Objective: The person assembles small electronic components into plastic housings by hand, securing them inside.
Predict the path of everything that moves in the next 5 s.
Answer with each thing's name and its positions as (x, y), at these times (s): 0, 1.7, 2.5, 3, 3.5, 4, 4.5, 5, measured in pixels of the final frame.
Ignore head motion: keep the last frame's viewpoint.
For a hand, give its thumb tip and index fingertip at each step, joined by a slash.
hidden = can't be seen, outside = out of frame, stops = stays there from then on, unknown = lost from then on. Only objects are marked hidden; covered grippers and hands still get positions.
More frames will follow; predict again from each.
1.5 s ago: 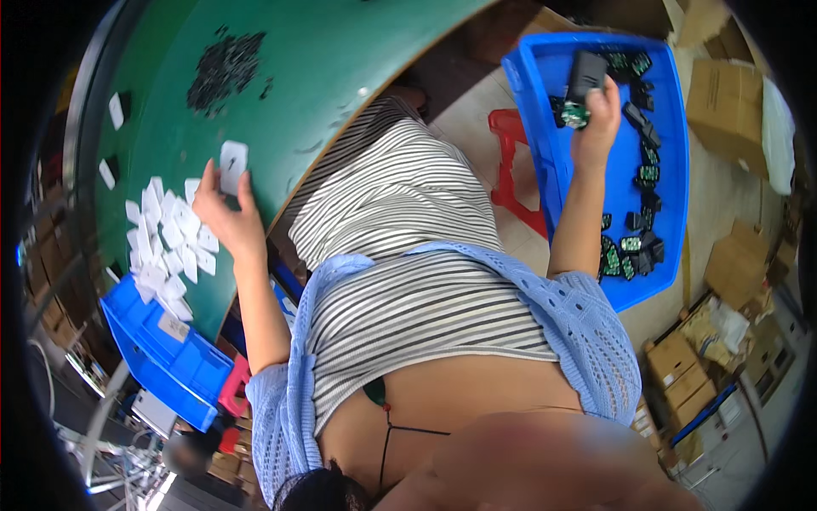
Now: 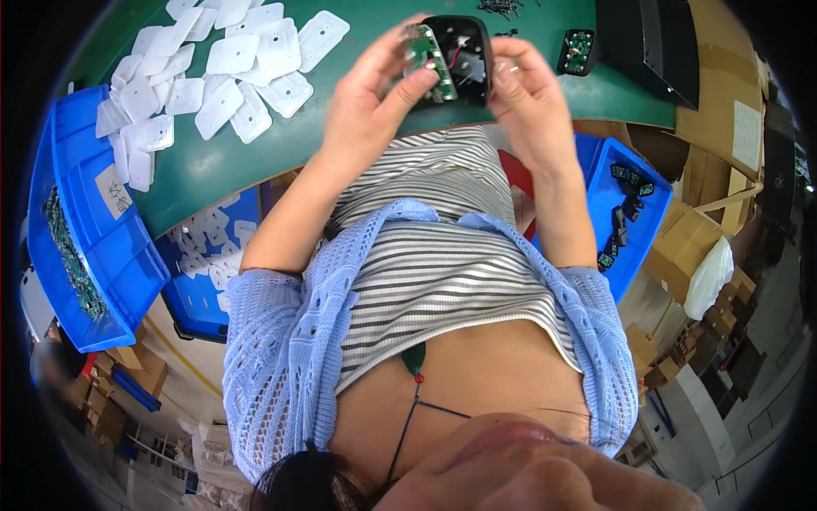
black housing with circuit board: (453, 59) (450, 99) (441, 98) (443, 89) (445, 58) (441, 63) hidden hidden
left hand: (427, 72)/(423, 31) (448, 116)/(433, 87) (437, 96)/(435, 64) (438, 72)/(450, 47) (394, 63)/(413, 23) (402, 92)/(432, 51) outside unknown
right hand: (498, 67)/(482, 46) (483, 129)/(475, 105) (440, 120)/(447, 73) (487, 120)/(503, 69) (459, 79)/(465, 43) (455, 83)/(449, 47) (577, 55)/(582, 39) (495, 48)/(496, 32)

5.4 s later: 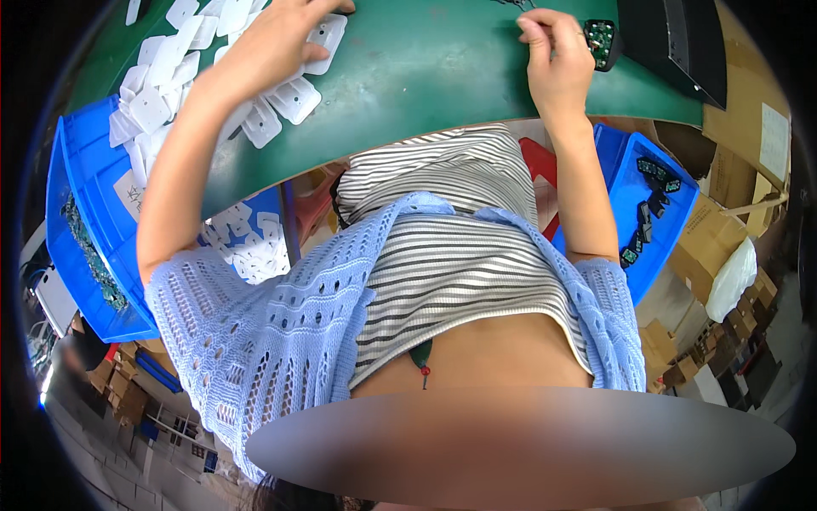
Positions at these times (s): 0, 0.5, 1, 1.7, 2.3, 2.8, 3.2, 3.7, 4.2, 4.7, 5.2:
black housing with circuit board: (599, 43) (599, 43) (599, 43) (599, 43) (599, 43) (599, 43) (599, 43) (599, 46) (603, 48) (551, 40) (445, 71)
white plastic cover: (325, 42) (442, 48) (472, 114) (473, 127) (471, 86) (469, 96) (486, 96) (411, 59) (425, 58) (446, 61) hidden
small black rubber plug: hidden (512, 63) (483, 78) (479, 94) (461, 91) (465, 98) (468, 93) (409, 49) (421, 52) (445, 58) hidden
left hand: (321, 46)/(336, 9) (441, 25)/outside (473, 90)/(477, 72) (467, 98)/(469, 87) (456, 99)/(455, 91) (454, 101)/(449, 96) (450, 93)/(454, 85) (410, 35)/(398, 16) (419, 76)/(416, 38) (426, 74)/(439, 42) (443, 69)/(451, 35)
right hand: (521, 32)/(526, 15) (525, 56)/(518, 45) (492, 78)/(495, 73) (489, 93)/(492, 85) (472, 98)/(482, 96) (484, 93)/(505, 79) (479, 99)/(495, 88) (589, 53)/(596, 22) (588, 39)/(601, 8) (548, 64)/(560, 21) (495, 74)/(460, 51)

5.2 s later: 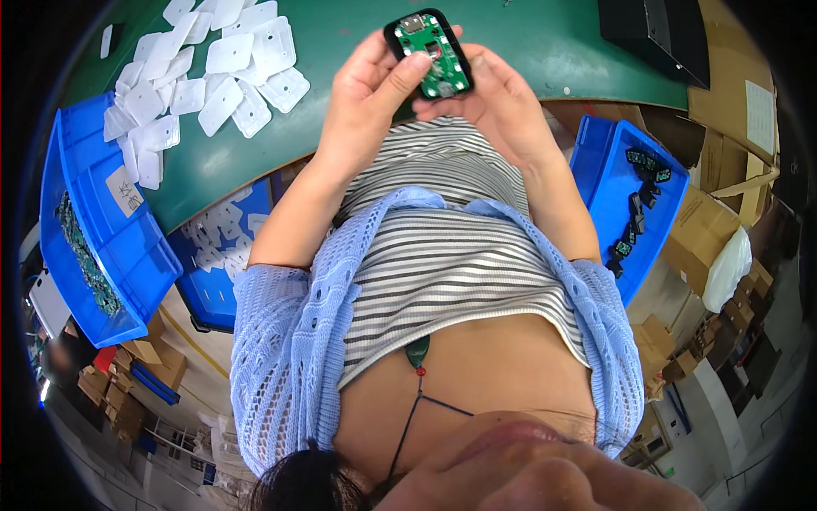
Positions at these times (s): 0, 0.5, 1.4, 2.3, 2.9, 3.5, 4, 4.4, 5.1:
black housing with circuit board: (429, 55) (439, 69) (415, 48) hidden hidden hidden hidden hidden hidden
white plastic cover: (273, 46) (273, 46) (273, 46) (273, 46) (273, 46) (300, 22) (444, 49) (450, 73) (453, 64)
small black rubber plug: hidden hidden hidden hidden hidden (460, 8) (444, 48) (450, 60) (446, 71)
left hand: (427, 53)/(435, 23) (434, 62)/(429, 32) (372, 65)/(408, 37) outside outside (297, 27)/(284, 8) (440, 57)/(444, 39) (441, 67)/(450, 47) (439, 79)/(440, 68)
right hand: (478, 58)/(444, 39) (458, 82)/(453, 48) (440, 65)/(422, 38) (518, 16)/(514, 2) outside (472, 11)/(466, 3) (459, 46)/(455, 42) (465, 68)/(471, 62) (455, 72)/(463, 74)

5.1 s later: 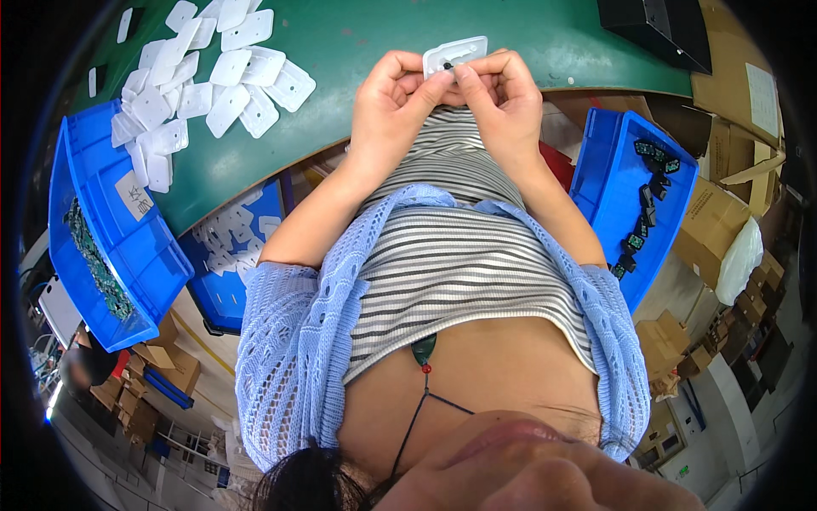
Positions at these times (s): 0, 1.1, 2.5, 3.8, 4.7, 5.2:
black housing with circuit board: hidden hidden (623, 185) (569, 29) (425, 58) (427, 59)
black housing with circuit board: hidden hidden (614, 208) (515, 10) stops
white plastic cover: (454, 59) (396, 55) (289, 30) (416, 53) hidden hidden
small black rubber plug: (448, 66) (375, 51) hidden (419, 53) hidden hidden
left hand: (442, 74)/(442, 64) (364, 39)/(362, 27) (268, 11)/(269, 9) (390, 72)/(403, 31) (382, 73)/(404, 44) (404, 85)/(413, 42)
right hand: (457, 67)/(465, 69) (551, 123)/(553, 105) (634, 191)/(632, 174) (581, 51)/(594, 22) (455, 71)/(422, 48) (454, 68)/(420, 44)

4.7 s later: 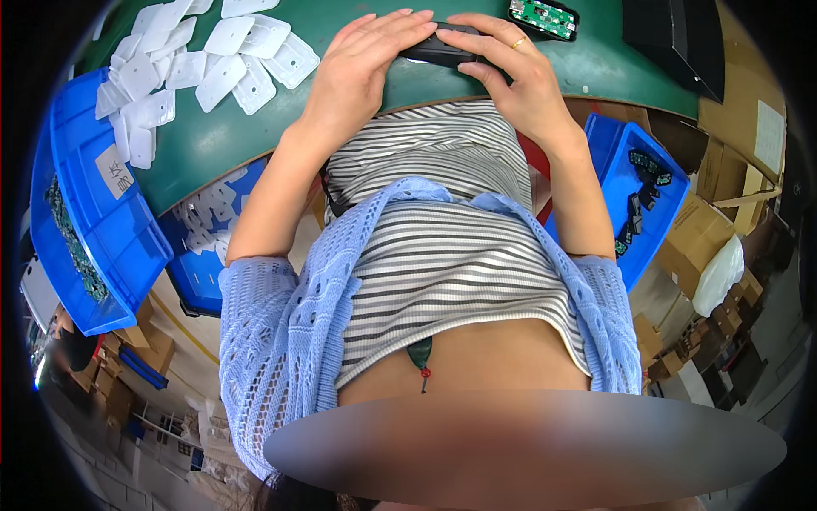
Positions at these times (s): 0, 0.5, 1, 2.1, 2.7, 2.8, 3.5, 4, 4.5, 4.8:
white plastic cover: hidden hidden hidden hidden (449, 36) (456, 40) (447, 64) (451, 47) (448, 54) (455, 65)
small black rubber plug: hidden hidden hidden hidden (463, 28) (467, 34) (469, 47) (444, 56) (444, 61) (442, 67)
left hand: (393, 54)/(422, 28) (413, 69)/(431, 26) unknown
right hand: (468, 62)/(439, 34) (468, 58)/(438, 30) (516, 61)/(514, 44) outside (474, 27)/(474, 8) (476, 36)/(478, 21) (480, 56)/(484, 48) (453, 67)/(462, 64) (450, 66)/(476, 54) (447, 79)/(466, 65)

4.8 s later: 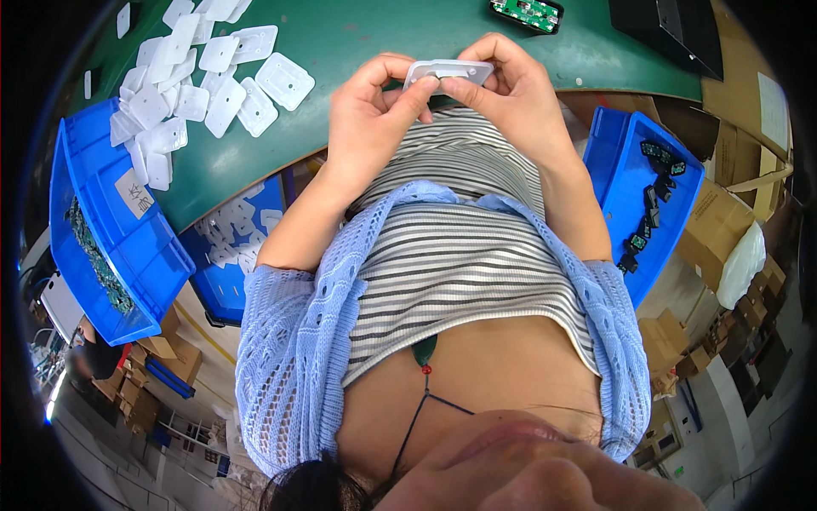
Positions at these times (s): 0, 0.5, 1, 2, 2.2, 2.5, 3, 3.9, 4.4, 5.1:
black housing with circuit board: (526, 11) (524, 18) (560, 20) (431, 45) (429, 44) (434, 39) hidden hidden hidden hidden
white plastic cover: (448, 74) (389, 47) (433, 43) hidden hidden hidden hidden hidden hidden hidden
white plastic cover: (285, 80) (285, 80) (285, 80) (285, 80) (285, 80) (285, 80) (285, 80) (282, 90) (374, 24) (439, 11)
small black rubber plug: (435, 77) (388, 39) (436, 42) hidden hidden hidden hidden hidden hidden hidden
left hand: (431, 82)/(427, 72) (384, 15)/(383, 10) (419, 58)/(425, 18) (376, 67)/(416, 34) (377, 66)/(415, 32) (408, 61)/(428, 27) unknown
right hand: (441, 89)/(460, 73) (516, 27)/outside (568, 38)/(577, 13) (458, 59)/(428, 41) (454, 56)/(429, 37) (449, 40)/(436, 15) outside outside outside (463, 27)/(472, 15)

